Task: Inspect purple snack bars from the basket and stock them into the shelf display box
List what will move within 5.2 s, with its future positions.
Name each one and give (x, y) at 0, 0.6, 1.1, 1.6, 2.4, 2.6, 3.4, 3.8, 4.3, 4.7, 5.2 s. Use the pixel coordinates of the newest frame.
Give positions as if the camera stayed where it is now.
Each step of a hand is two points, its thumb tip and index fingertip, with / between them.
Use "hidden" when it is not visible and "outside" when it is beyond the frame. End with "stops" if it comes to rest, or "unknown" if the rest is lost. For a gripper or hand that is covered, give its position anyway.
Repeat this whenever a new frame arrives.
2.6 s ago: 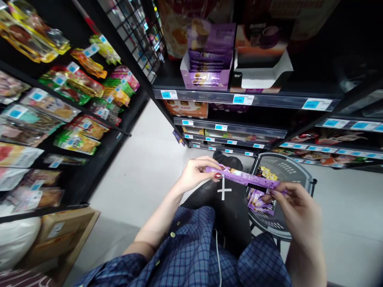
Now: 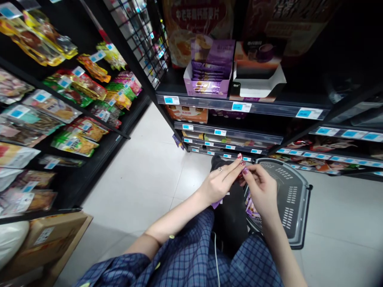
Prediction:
purple snack bar: (230, 188) (238, 173) (233, 185) (240, 183) (237, 193) (238, 191) (242, 192) (234, 172) (226, 160) (229, 162) (231, 166)
left hand: (235, 177)/(246, 165) (232, 175)/(239, 170) (238, 170)/(238, 178) (243, 176)/(229, 175) (241, 201)/(241, 193) (240, 199)/(245, 194) (238, 207)/(250, 197) (240, 186)/(241, 172) (237, 173)/(231, 163) (240, 178)/(234, 163) (240, 184)/(240, 165)
right hand: (243, 171)/(243, 173) (244, 176)/(240, 179) (245, 173)/(243, 178) (246, 176)/(245, 174) (250, 171)/(246, 174) (253, 169)/(249, 171) (245, 169)/(250, 171) (249, 170)/(254, 165) (238, 179)/(234, 183) (237, 184)/(236, 187) (237, 187)/(234, 190)

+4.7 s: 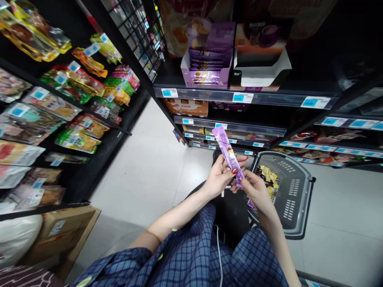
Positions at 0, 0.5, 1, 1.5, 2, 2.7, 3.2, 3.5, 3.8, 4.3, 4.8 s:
purple snack bar: (229, 155) (231, 159) (227, 161) (241, 179) (246, 176) (242, 174) (238, 180) (235, 186) (244, 184) (242, 178) (247, 189)
left hand: (241, 171)/(235, 157) (240, 177)/(240, 158) (240, 172)/(232, 160) (231, 189)/(236, 171) (241, 191)/(245, 179) (244, 179)/(244, 177) (248, 178)/(243, 181) (253, 179)/(248, 183) (254, 191)/(252, 192) (246, 192)/(244, 195) (251, 207)/(253, 206)
right hand: (238, 177)/(236, 180) (238, 180)/(235, 184) (242, 176)/(242, 171) (252, 177)/(246, 172) (258, 167)/(257, 167) (256, 168)/(252, 169) (251, 164)/(250, 162) (253, 165)/(253, 166) (265, 161)/(265, 164) (237, 177)/(242, 173) (263, 164)/(262, 167)

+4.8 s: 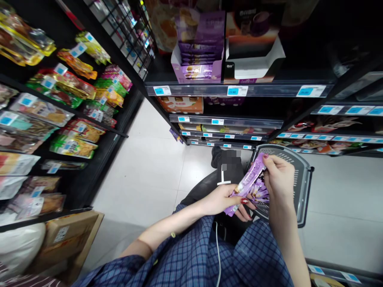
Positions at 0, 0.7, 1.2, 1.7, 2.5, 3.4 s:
purple snack bar: (246, 183) (250, 175) (251, 168) (251, 182) (249, 169) (234, 182)
left hand: (251, 200)/(253, 199) (236, 200)/(246, 187) (219, 166)/(220, 161) (213, 177)/(214, 176) (221, 170)/(218, 161) (248, 184)/(243, 185)
right hand: (261, 156)/(260, 159) (276, 154)/(274, 159) (276, 171)/(281, 168) (286, 188)/(290, 190) (275, 179)/(282, 169) (248, 168)/(248, 161)

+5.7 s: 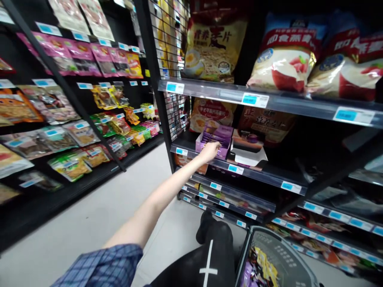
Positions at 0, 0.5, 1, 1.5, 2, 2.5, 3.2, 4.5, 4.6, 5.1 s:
purple snack bar: (217, 151) (215, 149) (213, 159) (235, 255) (235, 251) (242, 249) (242, 260) (243, 241) (245, 243) (246, 244)
left hand: (221, 153)/(222, 153) (217, 144)/(216, 141) (217, 161)/(217, 160) (236, 281)/(237, 274) (219, 268)/(222, 256) (213, 256)/(221, 247) outside (206, 209)/(214, 219) (208, 210)/(216, 219) (208, 211)/(217, 219)

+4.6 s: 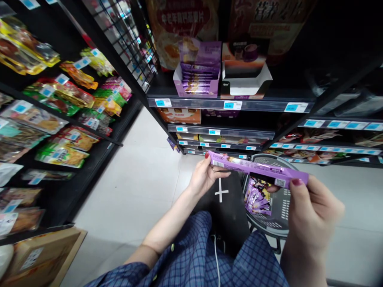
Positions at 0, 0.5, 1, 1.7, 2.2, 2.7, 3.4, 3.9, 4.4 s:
purple snack bar: (256, 168) (256, 169) (247, 167) (247, 167) (246, 170) (245, 174) (249, 176) (247, 176) (243, 175)
left hand: (212, 152)/(222, 157) (212, 152)/(223, 157) (217, 164)/(229, 171) (223, 167)/(221, 156) (215, 158)/(213, 169) (214, 159)/(209, 175) (211, 166)/(218, 161) (216, 178)/(215, 162) (220, 180)/(221, 167)
right hand: (291, 178)/(280, 177) (292, 178)/(282, 177) (273, 166)/(269, 169) (283, 173)/(277, 167) (272, 176)/(273, 177) (270, 174)/(273, 181) (276, 191)/(283, 180) (276, 189)/(284, 179) (268, 182)/(271, 173)

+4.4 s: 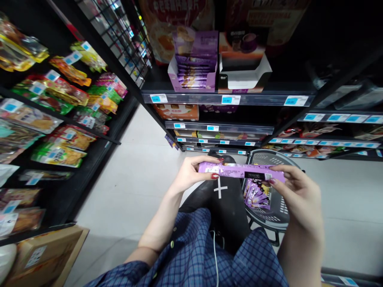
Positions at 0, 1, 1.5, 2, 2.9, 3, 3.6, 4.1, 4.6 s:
purple snack bar: (241, 171) (239, 174) (241, 175) (228, 194) (228, 192) (229, 191) (234, 173) (231, 190) (230, 170)
left hand: (218, 176)/(219, 163) (217, 176)/(219, 171) (220, 181)/(220, 174) (240, 184)/(245, 189) (245, 189)/(240, 192) (244, 189)/(239, 194) (239, 173)/(239, 177) (238, 174)/(231, 183) (226, 159)/(220, 157)
right hand: (267, 177)/(270, 168) (265, 186)/(270, 180) (272, 179)/(271, 173) (250, 178)/(244, 180) (244, 183)/(251, 186) (244, 181)/(253, 183) (244, 166)/(241, 163) (244, 166)/(240, 159) (232, 181)/(231, 172)

